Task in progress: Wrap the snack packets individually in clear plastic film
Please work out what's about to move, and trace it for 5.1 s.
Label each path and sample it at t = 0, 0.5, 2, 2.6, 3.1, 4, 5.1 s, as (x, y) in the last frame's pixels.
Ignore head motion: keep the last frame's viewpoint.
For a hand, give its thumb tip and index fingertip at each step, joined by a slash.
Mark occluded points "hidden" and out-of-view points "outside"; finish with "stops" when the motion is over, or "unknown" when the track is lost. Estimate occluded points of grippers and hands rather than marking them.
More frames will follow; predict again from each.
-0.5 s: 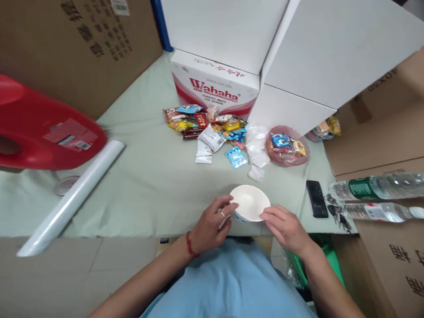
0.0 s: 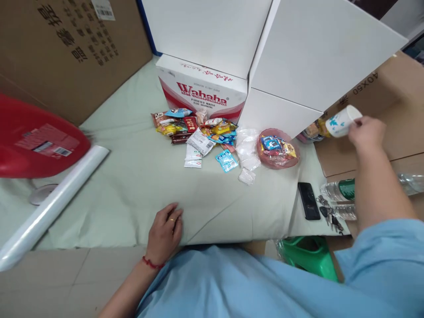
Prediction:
clear plastic film sheet: (247, 177) (247, 177) (216, 195) (210, 197) (217, 200) (206, 199) (222, 196)
left hand: (180, 217)/(185, 209) (182, 217)/(188, 209) (198, 197)/(194, 198) (192, 205)/(186, 200) (204, 202)/(207, 202) (186, 194)/(190, 197) (203, 199)/(206, 195)
right hand: (346, 113)/(347, 113) (303, 171)/(301, 170) (232, 202)/(233, 199) (220, 193)/(224, 194) (219, 202)/(221, 190) (218, 195)/(222, 192) (231, 191)/(233, 191)

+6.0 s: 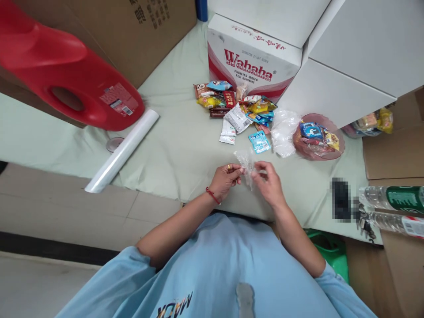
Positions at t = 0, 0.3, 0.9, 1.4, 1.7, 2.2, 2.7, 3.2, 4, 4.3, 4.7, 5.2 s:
clear plastic film sheet: (246, 167) (245, 168) (241, 177) (234, 170) (234, 172) (226, 170) (232, 175) (236, 169) (269, 171) (264, 174) (261, 177) (258, 177)
left hand: (247, 170)/(242, 170) (235, 165)/(231, 167) (236, 159)/(230, 166) (204, 149)/(202, 155) (203, 152)/(201, 159) (203, 151)/(201, 159) (194, 181)/(192, 182) (231, 186)/(237, 183) (240, 174)/(241, 174) (249, 171)/(238, 157) (229, 157)/(228, 160) (238, 177)/(236, 177)
right hand: (253, 171)/(256, 167) (258, 165)/(259, 167) (258, 173)/(259, 175) (268, 175)/(269, 177) (266, 177)/(268, 168) (239, 176)/(237, 176) (261, 167)/(262, 171) (267, 164)/(267, 168) (262, 174)/(258, 170) (244, 179)/(239, 165) (246, 177)/(247, 163) (239, 180)/(248, 157)

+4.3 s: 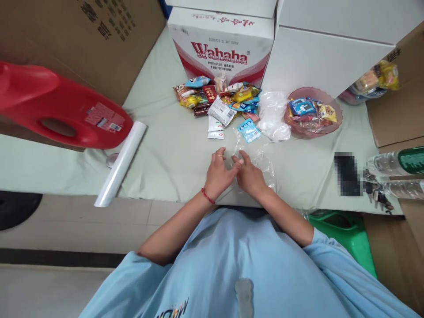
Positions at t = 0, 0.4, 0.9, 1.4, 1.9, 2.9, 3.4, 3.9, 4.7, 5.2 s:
clear plastic film sheet: (257, 162) (256, 165) (253, 166) (239, 167) (236, 166) (242, 166) (234, 170) (234, 169) (229, 172) (229, 172)
white snack packet: (222, 111) (222, 111) (222, 111) (222, 111) (222, 111) (222, 111) (222, 111) (222, 111) (220, 110) (224, 147)
left hand: (241, 162)/(228, 149) (219, 151)/(219, 155) (232, 169)/(231, 169) (210, 161)/(209, 164) (228, 173)/(236, 174) (212, 156)/(218, 149) (211, 155)/(215, 149) (211, 159)/(214, 154) (214, 170)/(212, 154) (213, 169)/(211, 155)
right hand: (239, 170)/(232, 157) (241, 168)/(241, 153) (235, 172)/(240, 148) (231, 167)/(241, 143) (229, 169)/(225, 149) (223, 183)/(221, 184) (224, 187)/(223, 189) (213, 198)/(210, 200) (221, 120)/(225, 104) (227, 153)/(222, 137)

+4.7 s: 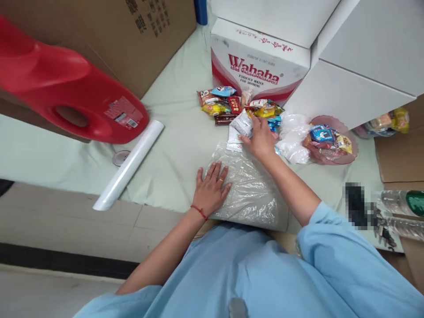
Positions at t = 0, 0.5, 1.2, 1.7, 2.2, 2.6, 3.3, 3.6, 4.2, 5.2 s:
clear plastic film sheet: (246, 185) (246, 185) (246, 185) (241, 186) (242, 173) (245, 177) (236, 175) (239, 175) (254, 181) (236, 173)
white snack packet: (242, 125) (246, 163) (242, 181) (241, 180) (241, 180) (242, 181) (238, 175) (235, 174) (245, 179) (235, 173)
left hand: (229, 184)/(228, 167) (229, 183)/(228, 168) (222, 183)/(222, 167) (210, 210)/(216, 207) (221, 160)/(220, 155) (226, 177)/(232, 170) (200, 168)/(208, 165) (223, 169)/(216, 170) (247, 190)/(251, 182) (217, 190)/(224, 186)
right hand: (243, 134)/(250, 119) (250, 171)/(247, 154) (251, 197)/(247, 179) (264, 215)/(257, 216) (271, 171)/(267, 168) (248, 157)/(250, 150) (245, 187)/(231, 184) (244, 186)/(231, 185) (266, 183)/(266, 174) (229, 180)/(233, 171)

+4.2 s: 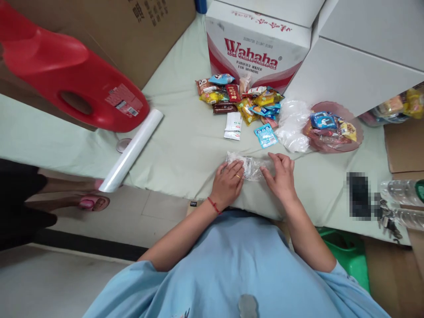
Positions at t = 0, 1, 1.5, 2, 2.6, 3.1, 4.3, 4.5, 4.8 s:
clear plastic film sheet: (250, 168) (232, 160) (343, 119) (323, 121) stops
white snack packet: (242, 167) (232, 160) (343, 119) (323, 121) stops
clear plastic film sheet: hidden hidden hidden hidden (289, 135) (270, 148) (252, 173) (257, 171) (257, 171)
left hand: (243, 176)/(248, 169) (213, 175)/(220, 172) (216, 172)/(222, 170) (215, 173)/(223, 171) (216, 173)/(223, 171) (226, 171)/(227, 168) (234, 166)/(230, 167) (229, 162)/(224, 163) (247, 168)/(240, 171)
right hand: (262, 170)/(263, 161) (226, 167)/(229, 159) (356, 119)/(358, 108) (320, 112)/(314, 113) (291, 134)/(291, 129) (281, 152)/(285, 156) (263, 165)/(264, 167) (275, 159)/(277, 162) (273, 157)/(275, 162)

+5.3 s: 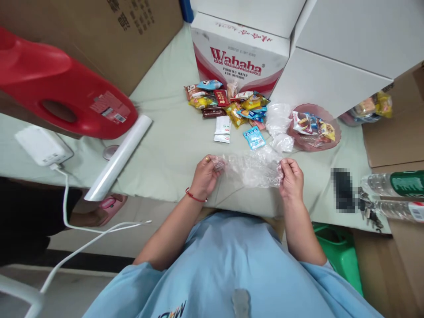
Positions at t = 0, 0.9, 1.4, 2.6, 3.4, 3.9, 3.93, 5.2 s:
clear plastic film sheet: (250, 170) (238, 174) (231, 175) (239, 170) (240, 170) (238, 180) (237, 180) (243, 179)
left hand: (221, 160)/(216, 161) (209, 151)/(210, 166) (207, 153)/(210, 167) (212, 173)/(215, 163) (224, 166)/(231, 158) (215, 159)/(216, 153) (215, 159)/(216, 153) (221, 172)/(222, 156)
right hand: (282, 159)/(283, 163) (245, 189)/(241, 190) (244, 181)/(243, 182) (248, 131)/(242, 130) (250, 183)/(243, 178) (265, 193)/(255, 188) (261, 191)/(252, 186) (259, 120)/(255, 116)

